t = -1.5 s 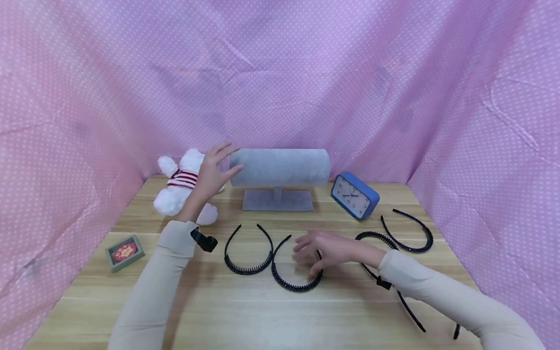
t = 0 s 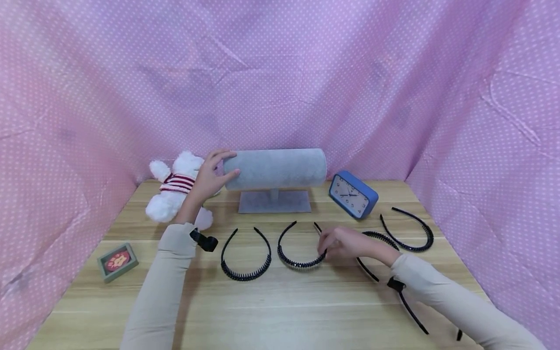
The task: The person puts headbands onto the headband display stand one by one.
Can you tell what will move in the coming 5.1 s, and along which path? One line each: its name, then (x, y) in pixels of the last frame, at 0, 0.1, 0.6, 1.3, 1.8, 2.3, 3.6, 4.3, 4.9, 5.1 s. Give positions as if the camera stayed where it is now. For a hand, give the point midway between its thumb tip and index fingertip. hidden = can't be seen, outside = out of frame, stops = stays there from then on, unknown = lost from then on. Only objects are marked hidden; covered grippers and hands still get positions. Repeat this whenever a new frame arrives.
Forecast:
black toothed headband: (300, 264) (301, 260) (305, 241) (319, 215) (331, 199) (338, 190) (351, 161) (343, 156) (335, 156) (332, 156)
right hand: (321, 259) (322, 255) (325, 237) (331, 215) (344, 204) (356, 195) (367, 170) (352, 166) (340, 166) (336, 163)

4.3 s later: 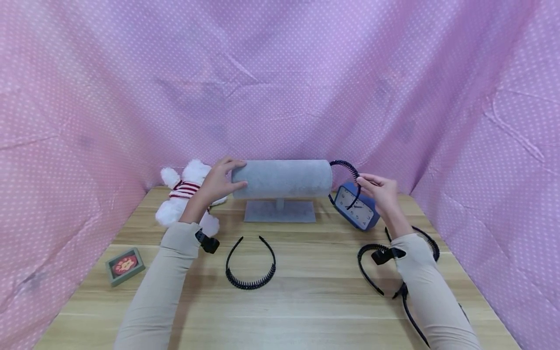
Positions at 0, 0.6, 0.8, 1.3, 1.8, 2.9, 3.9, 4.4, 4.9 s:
black toothed headband: (349, 166) (341, 166) (338, 166) (332, 167) (330, 168) (327, 171) (314, 172) (308, 173) (298, 173)
right hand: (357, 176) (346, 176) (341, 173) (334, 176) (332, 175) (328, 164) (313, 173) (306, 173) (295, 174)

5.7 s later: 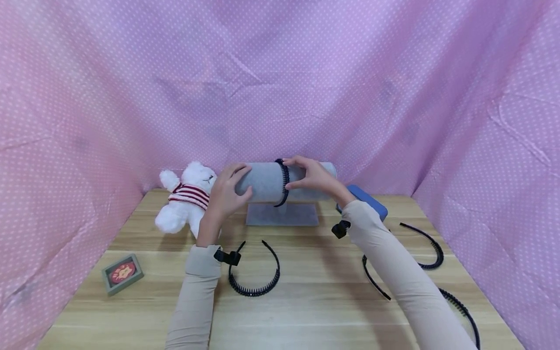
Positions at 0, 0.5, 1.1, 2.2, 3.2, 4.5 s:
black toothed headband: (285, 176) (275, 176) (265, 177) stops
right hand: (282, 176) (271, 177) (262, 180) (260, 181) (271, 257) (282, 282)

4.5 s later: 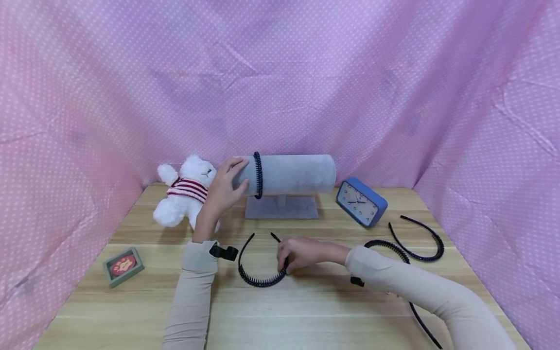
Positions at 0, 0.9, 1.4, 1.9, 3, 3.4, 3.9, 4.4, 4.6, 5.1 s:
black toothed headband: (262, 283) (287, 254) (303, 232) (324, 214) (357, 188) (354, 176) (348, 163) (342, 162) (339, 161) (333, 163)
right hand: (280, 276) (301, 253) (317, 235) (337, 218) (370, 196) (365, 185) (354, 171) (346, 168) (342, 167) (335, 169)

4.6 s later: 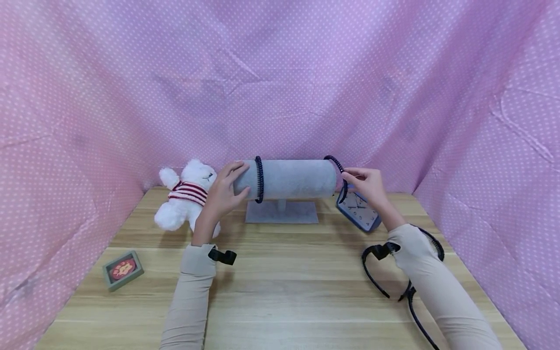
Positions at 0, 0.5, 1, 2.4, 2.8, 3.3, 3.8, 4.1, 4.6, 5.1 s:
black toothed headband: (339, 165) (333, 168) (332, 168) (329, 170) (327, 172) (319, 173) (310, 174) (306, 174) (296, 174) (287, 175)
right hand: (342, 172) (335, 173) (334, 174) (329, 163) (326, 164) (317, 167) (309, 167) (304, 166) (294, 167) (284, 167)

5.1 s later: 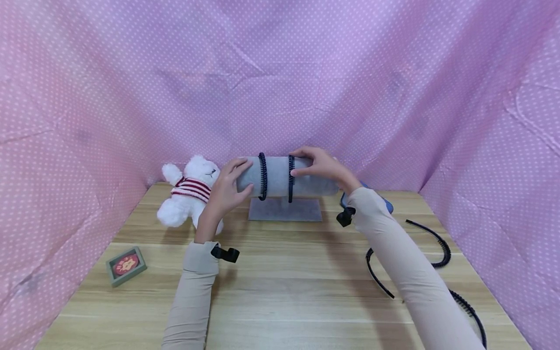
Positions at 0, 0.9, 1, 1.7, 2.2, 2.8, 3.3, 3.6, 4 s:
black toothed headband: (291, 172) (279, 171) (277, 171) stops
right hand: (289, 164) (275, 169) (273, 171) (269, 175) (269, 176) (270, 177) (271, 177) (280, 185) (314, 219)

